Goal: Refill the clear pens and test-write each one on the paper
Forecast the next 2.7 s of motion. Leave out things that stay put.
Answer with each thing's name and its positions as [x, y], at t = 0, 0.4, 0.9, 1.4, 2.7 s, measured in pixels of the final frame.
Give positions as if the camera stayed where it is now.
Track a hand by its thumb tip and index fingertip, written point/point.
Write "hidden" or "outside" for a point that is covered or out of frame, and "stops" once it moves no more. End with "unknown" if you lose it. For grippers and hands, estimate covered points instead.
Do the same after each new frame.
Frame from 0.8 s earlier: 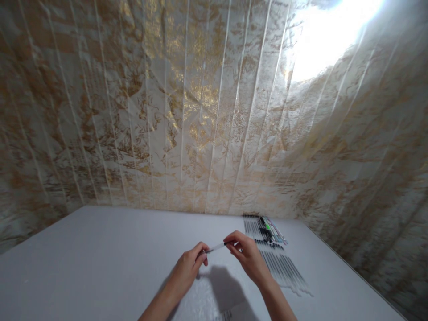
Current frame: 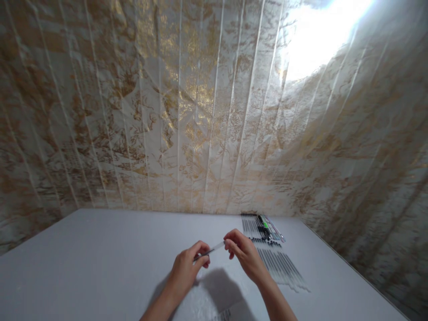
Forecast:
left hand: [207, 260]/[211, 259] [211, 263]/[214, 262] [208, 261]/[212, 261] [209, 257]/[212, 270] [205, 262]/[209, 262]
right hand: [226, 239]/[227, 245] [227, 239]/[231, 248] [231, 236]/[234, 256] [227, 249]/[230, 252] [225, 241]/[231, 256]

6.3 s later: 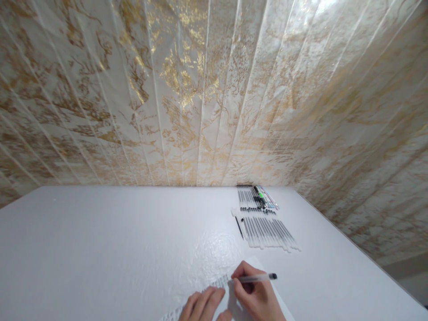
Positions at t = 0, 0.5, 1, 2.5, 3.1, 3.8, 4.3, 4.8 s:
clear pen with black end: [254, 278] [267, 264] [306, 210] [237, 217] [259, 217] [296, 233] [300, 240] [300, 240]
clear pen with black end: [246, 233] [246, 233] [246, 233] hidden hidden hidden hidden [184, 229]
black ink refill: [239, 226] [239, 226] [239, 226] [239, 226] [239, 226] hidden hidden [190, 238]
right hand: [232, 283]/[236, 289] [244, 259]/[241, 262] [296, 213]/[296, 216] [236, 215]/[235, 220] [256, 207]/[254, 213] [296, 221]/[290, 221] [230, 230]/[223, 227] [207, 236]/[201, 236]

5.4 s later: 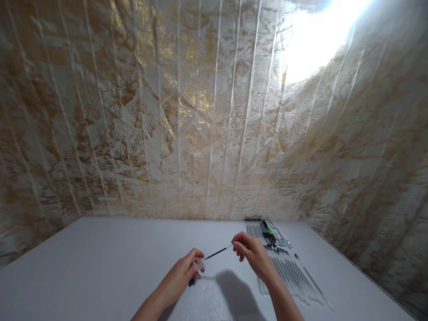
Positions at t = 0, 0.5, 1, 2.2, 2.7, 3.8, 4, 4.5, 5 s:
clear pen with black end: [199, 266] [198, 257] [175, 251] [200, 259] [204, 260] [207, 262] stops
black ink refill: [217, 252] [207, 258] hidden hidden hidden hidden hidden hidden hidden
small black pen end plug: [192, 283] [192, 283] [192, 283] [212, 249] [211, 255] [214, 261] [214, 262] [214, 260] hidden
left hand: [199, 268]/[204, 262] [201, 252]/[206, 252] [183, 254]/[180, 256] [205, 257]/[202, 271] [206, 265]/[204, 275] [208, 265]/[207, 277] [209, 267]/[209, 278] [210, 263]/[213, 274] [206, 263]/[209, 278]
right hand: [234, 243]/[233, 246] [211, 259]/[209, 243] [199, 284]/[188, 277] [212, 251]/[215, 249] [212, 260]/[208, 258] [211, 255]/[215, 267] [216, 250]/[222, 273] [218, 243]/[221, 266] [211, 255]/[221, 273]

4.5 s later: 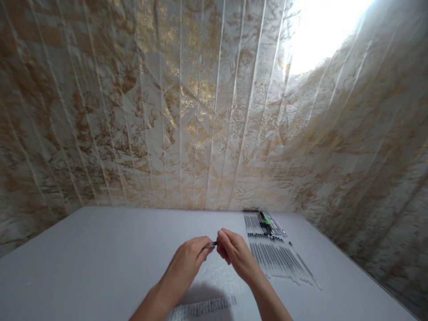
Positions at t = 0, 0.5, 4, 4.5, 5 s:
clear pen with black end: [210, 245] [209, 246] [267, 289] [262, 279] [259, 284]
right hand: [219, 230]/[222, 249] [213, 240]/[221, 256] [247, 284]/[251, 292] [244, 277]/[243, 278] [238, 282]/[234, 283]

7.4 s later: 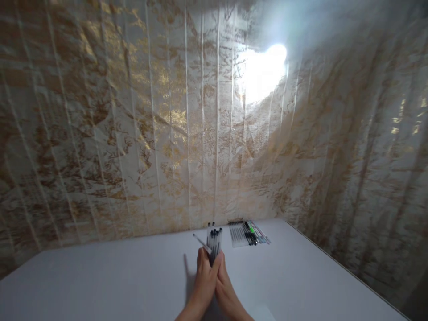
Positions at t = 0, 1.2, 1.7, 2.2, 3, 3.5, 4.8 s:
bunch of clear pens: [213, 247] [204, 268] [192, 275] [188, 274] [170, 275] [168, 270] [176, 278]
right hand: [211, 271]/[215, 251] [195, 275]/[201, 263] [198, 293]/[196, 256] [201, 274]/[194, 255] unknown

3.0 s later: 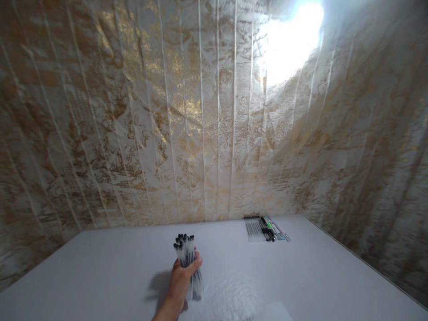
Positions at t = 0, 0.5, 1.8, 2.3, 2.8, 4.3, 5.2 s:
bunch of clear pens: [189, 263] [186, 258] [195, 266] [203, 266] [203, 270] [203, 273] hidden
left hand: [201, 258]/[197, 253] [199, 255]/[196, 250] [210, 266]/[205, 261] [215, 272]/[207, 259] [216, 273]/[209, 256] [218, 278]/[217, 267] unknown

